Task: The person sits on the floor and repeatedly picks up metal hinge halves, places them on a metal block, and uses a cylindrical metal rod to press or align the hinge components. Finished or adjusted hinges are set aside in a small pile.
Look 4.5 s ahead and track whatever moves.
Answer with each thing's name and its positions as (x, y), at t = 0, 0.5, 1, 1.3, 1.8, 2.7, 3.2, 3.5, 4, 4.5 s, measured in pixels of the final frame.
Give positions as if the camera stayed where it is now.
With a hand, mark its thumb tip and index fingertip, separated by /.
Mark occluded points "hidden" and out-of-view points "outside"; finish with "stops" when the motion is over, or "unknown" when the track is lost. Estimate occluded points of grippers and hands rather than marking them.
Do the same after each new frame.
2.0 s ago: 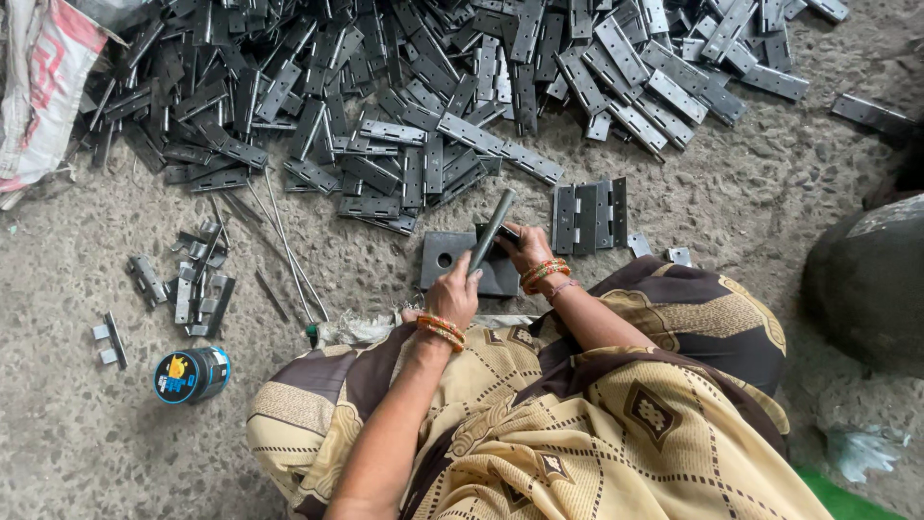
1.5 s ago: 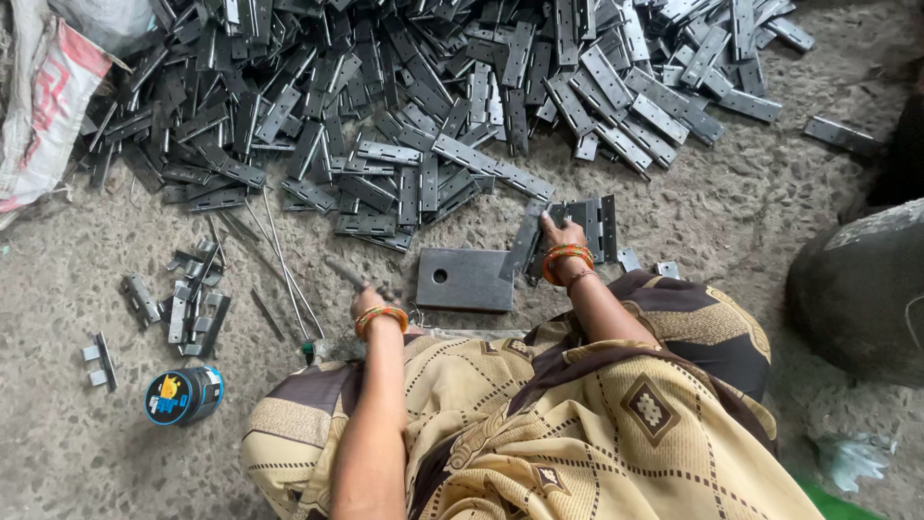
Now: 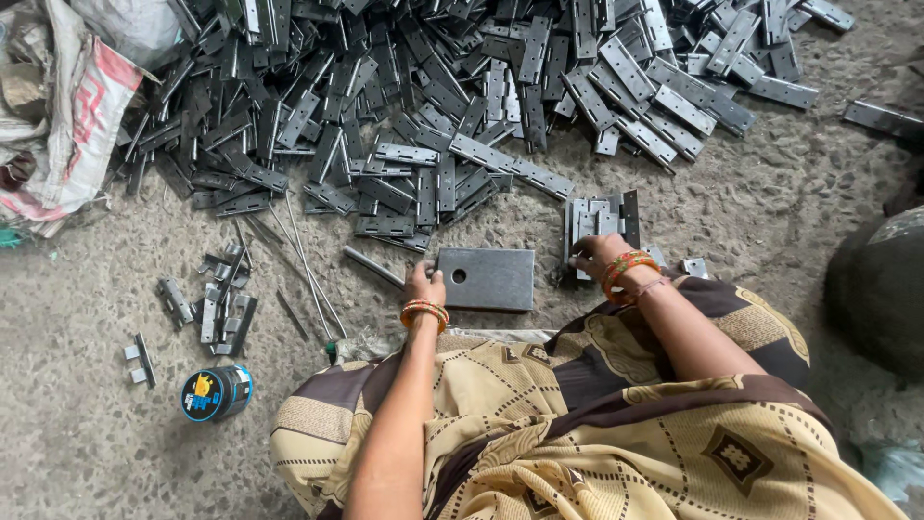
steel hinge: (446, 183) (446, 183) (446, 183) (438, 183) (413, 192) (469, 241) (450, 223) (479, 240) (493, 236) (491, 239)
left hand: (439, 272)/(431, 265) (447, 204)/(437, 194) (442, 198)/(425, 177) (443, 210)/(421, 191) (412, 210)/(420, 215) (465, 266)/(457, 258) (454, 252)/(443, 242) (475, 266)/(465, 260) (488, 244)/(480, 254) (473, 242)/(481, 248)
right hand: (571, 259)/(576, 250) (522, 255)/(523, 244) (518, 255)/(519, 244) (518, 253)/(519, 242) (515, 247)/(519, 240) (508, 248)/(511, 237) (504, 245)/(506, 234) (492, 240)/(507, 229) (492, 233)/(502, 231) (490, 233)/(495, 229)

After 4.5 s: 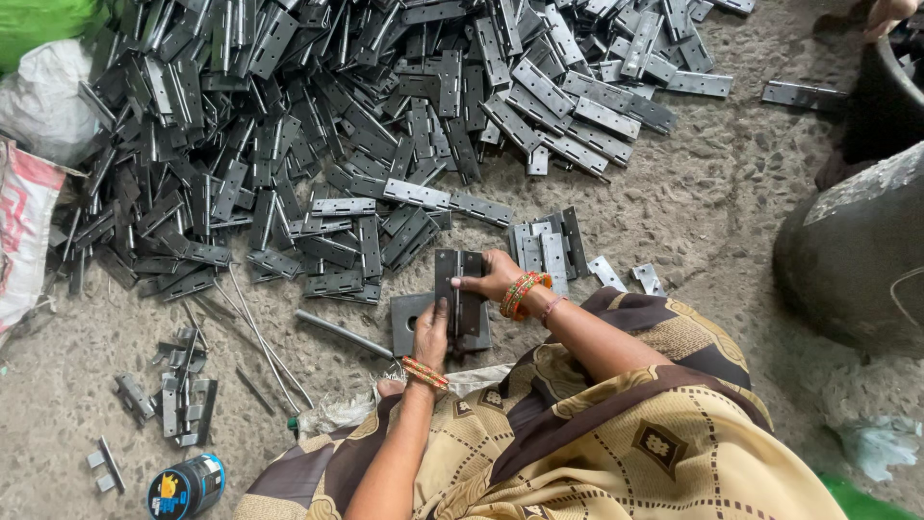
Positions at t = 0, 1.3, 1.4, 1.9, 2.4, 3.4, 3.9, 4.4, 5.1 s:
cylindrical metal rod: (346, 334) (328, 331) (323, 312) (131, 433) (378, 272) (152, 386) (449, 285) outside (113, 328)
steel hinge: (458, 293) (454, 287) (453, 288) (446, 288) (440, 289) (443, 278) (450, 280) (440, 291) (440, 282)
left hand: (439, 300)/(452, 301) (346, 332)/(359, 344) (337, 324)/(354, 330) (317, 409)/(302, 374) (383, 332)/(390, 318) (256, 397)/(220, 358) (438, 336)/(425, 320) outside (216, 386)/(242, 339)
right hand: (455, 287)/(462, 279) (457, 295)/(447, 277) (454, 295)/(444, 277) (453, 295)/(441, 279) (449, 294)/(438, 278) (451, 285)/(439, 269) (451, 291)/(444, 275) stops

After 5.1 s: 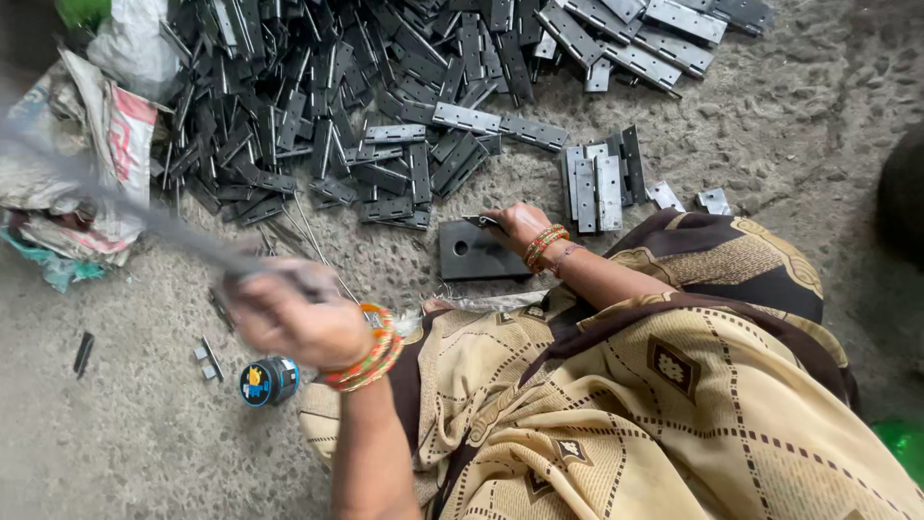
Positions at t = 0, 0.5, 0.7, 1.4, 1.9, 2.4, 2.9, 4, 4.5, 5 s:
cylindrical metal rod: (144, 217) (473, 226) (450, 224) (460, 227) (310, 227) (420, 237) (387, 284) (431, 248) stops
steel hinge: (484, 221) (488, 229) (482, 227) (484, 235) (474, 231) (488, 235) (579, 208) (622, 187) hidden hidden
left hand: (251, 286)/(277, 252) (471, 266)/(464, 259) (444, 261)/(450, 262) (461, 273)/(456, 274) (372, 292)/(364, 270) (417, 273)/(428, 277) (406, 285)/(414, 292) (489, 270)/(499, 270) (503, 258)/(512, 255) (521, 250)/(527, 246)
right hand: (490, 231)/(482, 216) (492, 232)/(484, 216) (492, 233)/(484, 218) (484, 240)/(480, 225) (483, 237)/(477, 223) (487, 234)/(492, 227) (576, 187)/(592, 172) (587, 222)/(635, 200) unknown

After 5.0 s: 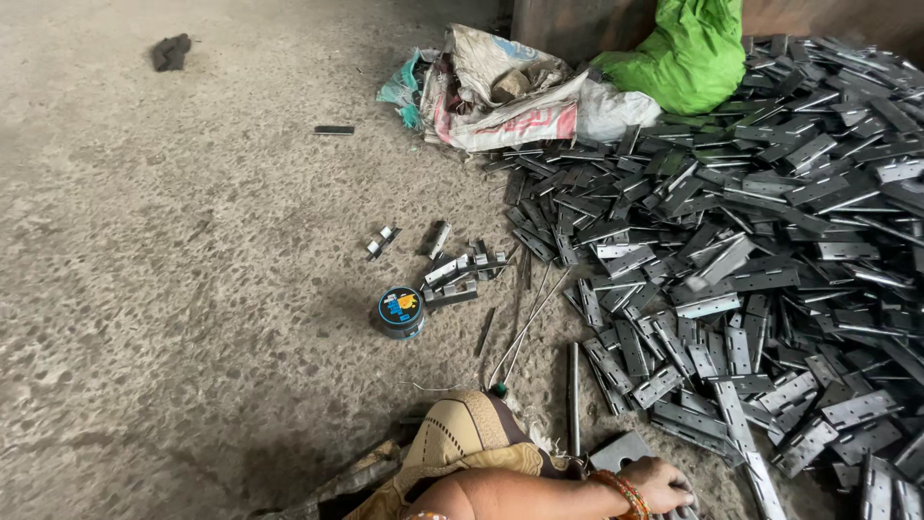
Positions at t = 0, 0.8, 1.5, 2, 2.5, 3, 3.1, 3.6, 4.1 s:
small stack of steel hinges: outside outside outside outside outside outside outside (759, 492) outside
left hand: (690, 499)/(688, 500) (634, 447)/(637, 452) (642, 450)/(643, 456) (645, 455)/(647, 458) (674, 462)/(677, 466) (676, 463)/(680, 469) (673, 464)/(676, 469) (655, 460)/(655, 465) (652, 471)/(651, 473)

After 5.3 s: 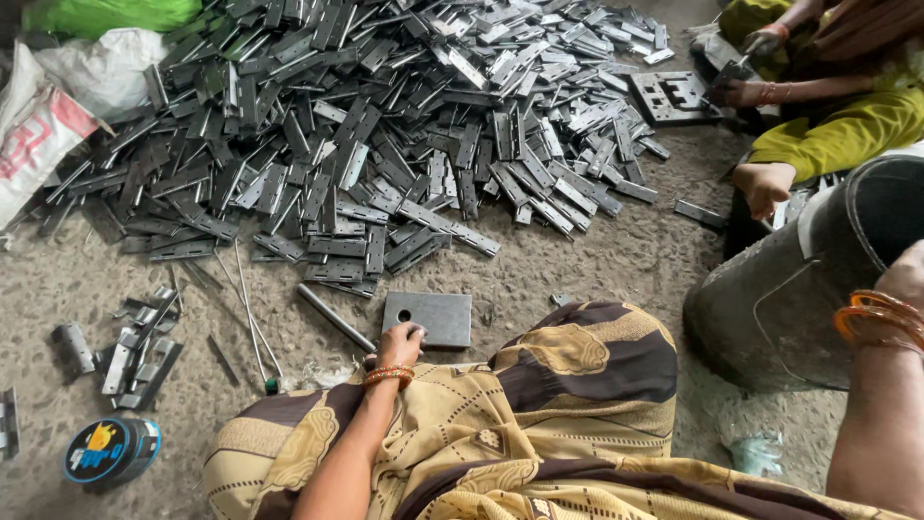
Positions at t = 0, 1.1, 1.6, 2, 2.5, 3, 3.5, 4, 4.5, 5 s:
steel hinge: hidden (402, 252) (402, 252) (402, 252) (391, 264) (391, 279) (424, 244) (422, 301) (464, 282) (446, 303)
left hand: (421, 330)/(422, 330) (421, 345)/(418, 343) (410, 316)/(406, 312) (393, 281)/(381, 266) (387, 292)/(384, 268) (388, 296)/(385, 297) (404, 276)/(400, 257) (407, 330)/(401, 317) (449, 303)/(440, 300) (422, 310)/(421, 321)

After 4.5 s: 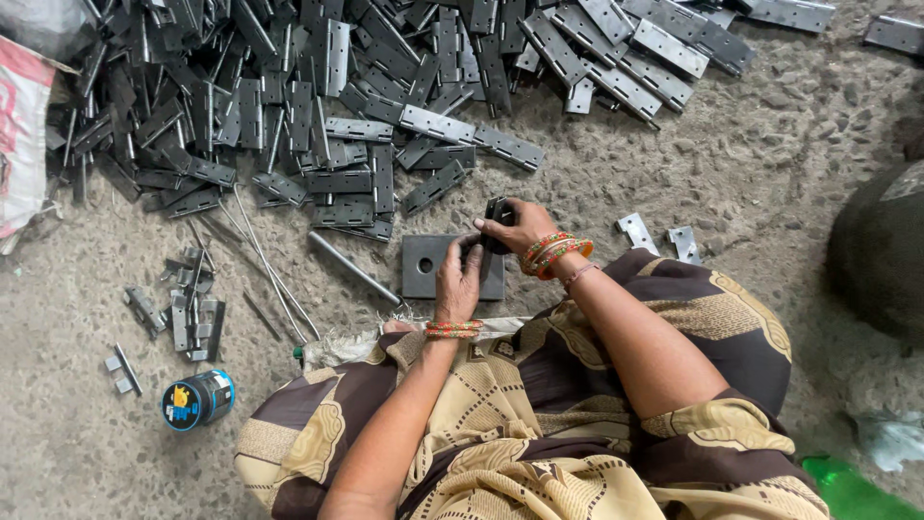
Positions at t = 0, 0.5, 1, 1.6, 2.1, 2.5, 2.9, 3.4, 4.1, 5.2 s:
steel hinge: (494, 228) (481, 248) (487, 253) (486, 252) (495, 148) outside hidden hidden hidden hidden
steel hinge: (433, 188) (433, 188) (433, 188) (433, 188) (433, 188) (433, 188) (433, 188) (433, 188) (462, 169) (452, 200)
left hand: (483, 249)/(476, 238) (461, 245)/(467, 249) (467, 252)/(478, 253) (471, 258)/(482, 260) (487, 153)/(472, 161) (864, 124)/(917, 106) (483, 152)/(493, 155) (453, 191)/(439, 168) (448, 192)/(449, 179) (446, 225)/(435, 208)
right hand: (478, 225)/(498, 221) (482, 235)/(483, 228) (496, 237)/(500, 223) (498, 235)/(497, 214) (515, 202)/(516, 198) (514, 202)/(510, 194) (526, 218)/(518, 195) (540, 220)/(528, 199) (536, 218)/(525, 200) (525, 220)/(514, 199)

